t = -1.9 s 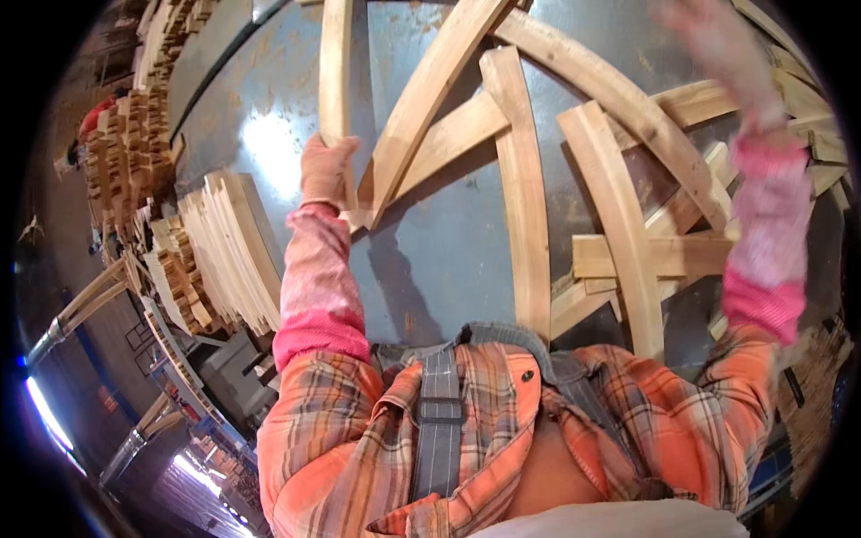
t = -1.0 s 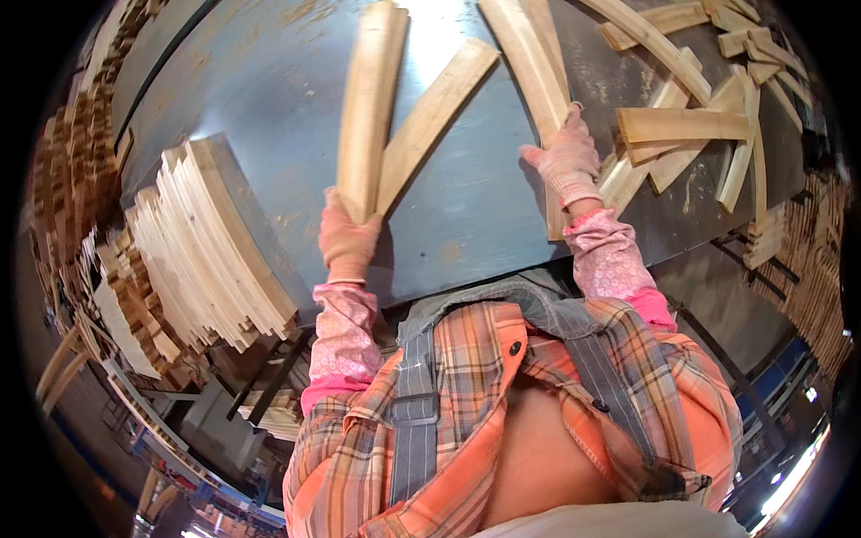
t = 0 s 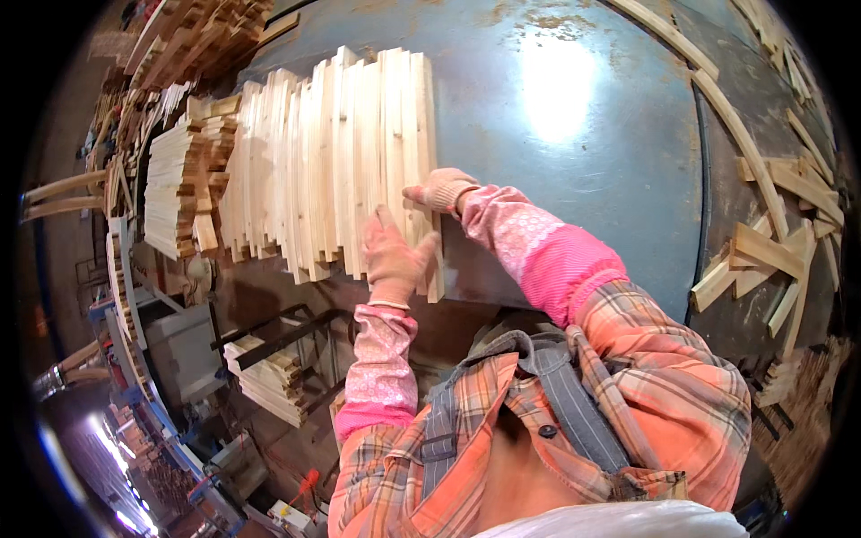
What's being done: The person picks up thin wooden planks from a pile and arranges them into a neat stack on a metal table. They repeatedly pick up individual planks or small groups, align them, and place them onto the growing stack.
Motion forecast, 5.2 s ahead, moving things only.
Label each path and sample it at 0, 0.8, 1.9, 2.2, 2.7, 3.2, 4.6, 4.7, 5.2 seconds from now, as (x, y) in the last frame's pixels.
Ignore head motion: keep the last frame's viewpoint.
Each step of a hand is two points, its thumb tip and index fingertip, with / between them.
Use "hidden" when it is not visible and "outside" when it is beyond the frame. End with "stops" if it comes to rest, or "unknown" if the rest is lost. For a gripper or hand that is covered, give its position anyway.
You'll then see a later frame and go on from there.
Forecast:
curved wooden plank: (747, 145) (727, 119) (616, 116) (600, 130) (599, 131) (591, 121) (443, 179) hidden hidden
curved wooden plank: (659, 30) (659, 30) (631, 114) (617, 127) (618, 130) (581, 124) (448, 179) hidden hidden
curved wooden plank: hidden (756, 125) (756, 134) (744, 129) (749, 123) (683, 109) hidden hidden hidden
curved wooden plank: hidden hidden (709, 156) (677, 159) (728, 161) (728, 161) (539, 185) (490, 177) hidden
bunch of curved wooden planks: hidden hidden hidden hidden hidden hidden (771, 235) (771, 235) (787, 249)
left hand: (430, 235)/(386, 211) (647, 141)/(649, 146) (570, 123)/(548, 114) (555, 132)/(534, 126) (553, 132)/(533, 121) (552, 126)/(528, 123) (437, 193)/(402, 167) (453, 193)/(423, 157) (560, 119)/(552, 80)
right hand: (406, 197)/(436, 192) (684, 157)/(690, 148) (755, 159)/(764, 134) (736, 207)/(736, 177) (740, 140)/(753, 119) (670, 106)/(668, 107) (537, 201)/(549, 183) (482, 169)/(493, 167) (730, 236)/(754, 263)

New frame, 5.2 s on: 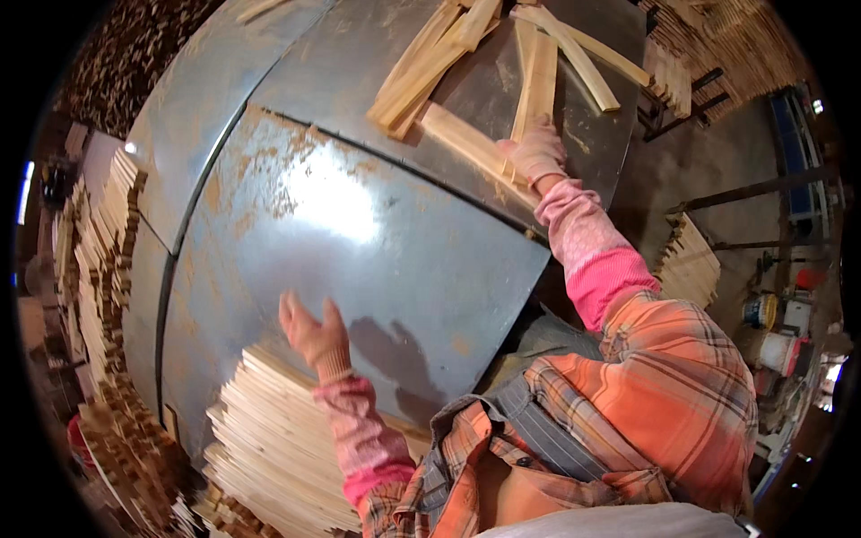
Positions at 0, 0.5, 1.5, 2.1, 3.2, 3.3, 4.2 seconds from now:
bunch of curved wooden planks: (535, 94) (553, 74) (363, 276) (324, 389) hidden hidden hidden
bunch of curved wooden planks: (428, 67) (452, 45) (355, 286) (324, 390) hidden hidden hidden
curved wooden plank: (484, 155) (484, 155) (484, 155) (484, 155) (369, 337) (368, 305) hidden
curved wooden plank: hidden hidden (552, 81) (552, 81) (552, 81) (552, 81) (444, 102)
pair of curved wooden planks: (576, 56) (576, 56) (576, 56) (576, 56) (576, 56) (576, 56) (600, 45)
left hand: (327, 302)/(291, 292) (425, 132)/(390, 89) (460, 356)/(408, 337) (407, 382)/(362, 384) (345, 326)/(327, 313) (362, 239)/(343, 224) (487, 51)/(481, 67)
right hand: (504, 146)/(544, 121) (537, 140)/(564, 121) (421, 310)/(390, 267) (407, 345)/(384, 309) (452, 217)/(445, 193) (534, 130)/(537, 112) (636, 74)/(634, 51)

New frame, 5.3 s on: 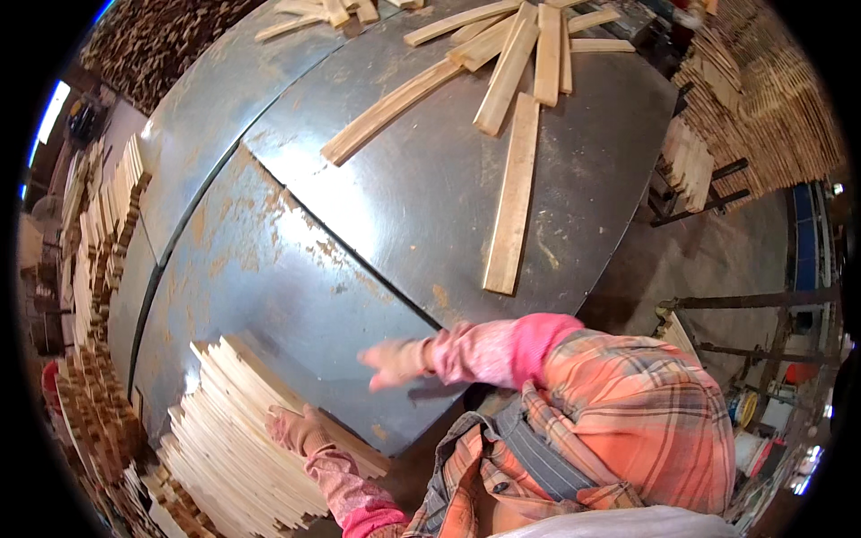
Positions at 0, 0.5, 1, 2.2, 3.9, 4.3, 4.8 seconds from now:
curved wooden plank: (514, 191) (514, 191) (514, 191) (448, 321) hidden hidden hidden
curved wooden plank: (507, 74) (507, 74) (506, 109) (388, 381) hidden hidden hidden
curved wooden plank: (548, 54) (557, 87) (566, 123) (403, 327) (383, 417) (351, 404) (325, 432)
left hand: (303, 406)/(271, 408) (433, 145)/(410, 136) (487, 125)/(481, 123) (361, 327)/(355, 319) (324, 389)/(293, 382) (342, 448)/(311, 448) (344, 439)/(314, 441)
right hand: (379, 382)/(368, 354) (542, 107)/(561, 106) (522, 110)/(535, 96) (382, 280)/(378, 287) (462, 361)/(404, 354) (464, 344)/(429, 329) (387, 409)/(367, 392)

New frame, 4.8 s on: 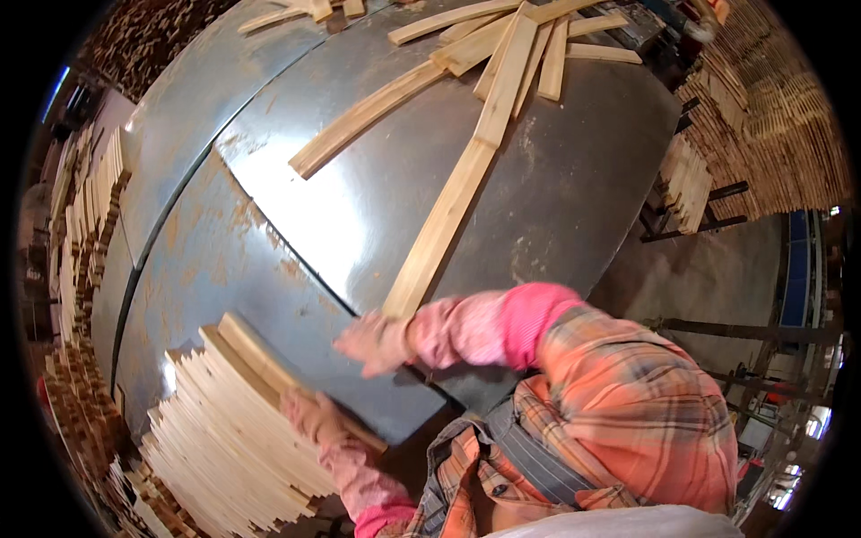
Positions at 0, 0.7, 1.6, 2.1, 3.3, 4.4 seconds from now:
curved wooden plank: (507, 78) (506, 44) (503, 42) (547, 94) (362, 317) (320, 398)
pair of curved wooden planks: (366, 114) (366, 114) (399, 103) (433, 199) (360, 323) (305, 404)
left hand: (315, 394)/(283, 388) (374, 82)/(351, 82) (419, 84)/(407, 84) (428, 214)/(412, 222) (405, 349)/(388, 342) (343, 397)/(317, 386)
right hand: (372, 372)/(355, 349) (563, 114)/(564, 113) (499, 80)/(512, 71) (553, 111)/(540, 89) (396, 339)/(401, 331) (401, 219)/(411, 186)

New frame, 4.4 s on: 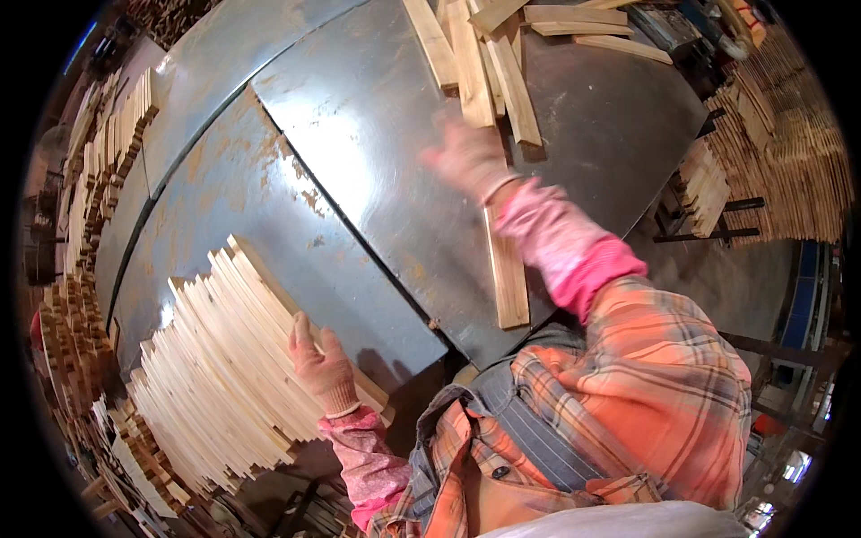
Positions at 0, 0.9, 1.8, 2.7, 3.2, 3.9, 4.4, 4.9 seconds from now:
curved wooden plank: (506, 262) (506, 262) (506, 262) (506, 262) (408, 306) (319, 277) hidden hidden
curved wooden plank: (471, 61) (493, 44) (336, 214) (323, 343) hidden hidden hidden hidden
bunch of curved wooden planks: (511, 81) (517, 52) (369, 205) (336, 325) hidden hidden hidden hidden
curved wooden plank: (430, 40) (430, 40) (430, 40) (430, 40) (430, 40) (430, 40) (418, 34) (458, 70)
pair of curved wooden planks: hidden hidden hidden hidden hidden (523, 37) (503, 25) (504, 69)
left hand: (327, 328)/(303, 311) (500, 109)/(498, 116) (419, 258)/(389, 261) (306, 393)/(288, 392) (350, 383)/(326, 374) (369, 224)/(330, 211) (441, 58)/(389, 60) (481, 118)/(441, 106)
right hand: (427, 160)/(443, 133) (521, 115)/(512, 119) (452, 298)/(449, 238) (387, 264)/(390, 233) (425, 263)/(437, 244) (454, 75)/(476, 59) (548, 91)/(551, 62) (518, 120)/(512, 110)

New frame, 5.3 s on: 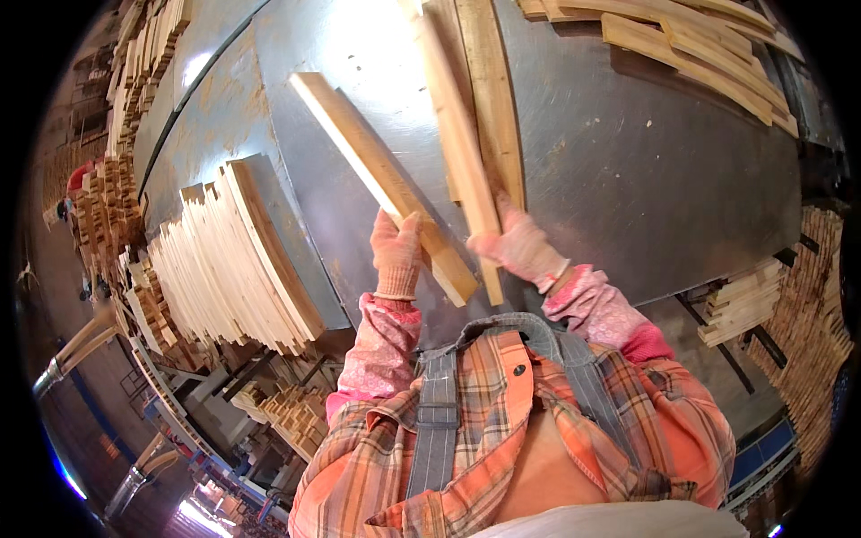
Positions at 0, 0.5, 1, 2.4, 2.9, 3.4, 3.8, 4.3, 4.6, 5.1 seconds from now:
curved wooden plank: (383, 182) (312, 229) (281, 222) hidden hidden hidden hidden hidden hidden hidden
pair of curved wooden planks: (460, 148) (332, 215) (305, 201) hidden hidden hidden hidden hidden hidden hidden
pair of curved wooden planks: (487, 101) (470, 92) (503, 60) hidden hidden hidden hidden hidden hidden hidden
large bunch of wooden planks: (693, 56) (693, 56) (693, 56) (693, 56) (656, 20) (534, 68) (468, 136) (460, 96) (462, 87) (469, 120)
left hand: (419, 212)/(402, 194) (343, 237)/(317, 229) (335, 224)/(302, 211) outside (565, 10)/outside (491, 142)/(451, 115) (433, 117)/(412, 105) (497, 98)/(458, 67) (495, 85)/(440, 74) (475, 69)/(468, 75)
right hand: (474, 241)/(479, 193) (499, 205)/(532, 160) (494, 147)/(532, 123) (647, 77)/(648, 95) (635, 63)/(660, 79) (568, 126)/(577, 107) (546, 147)/(557, 137) (537, 82)/(550, 78) (534, 85)/(551, 65) (522, 98)/(545, 64)

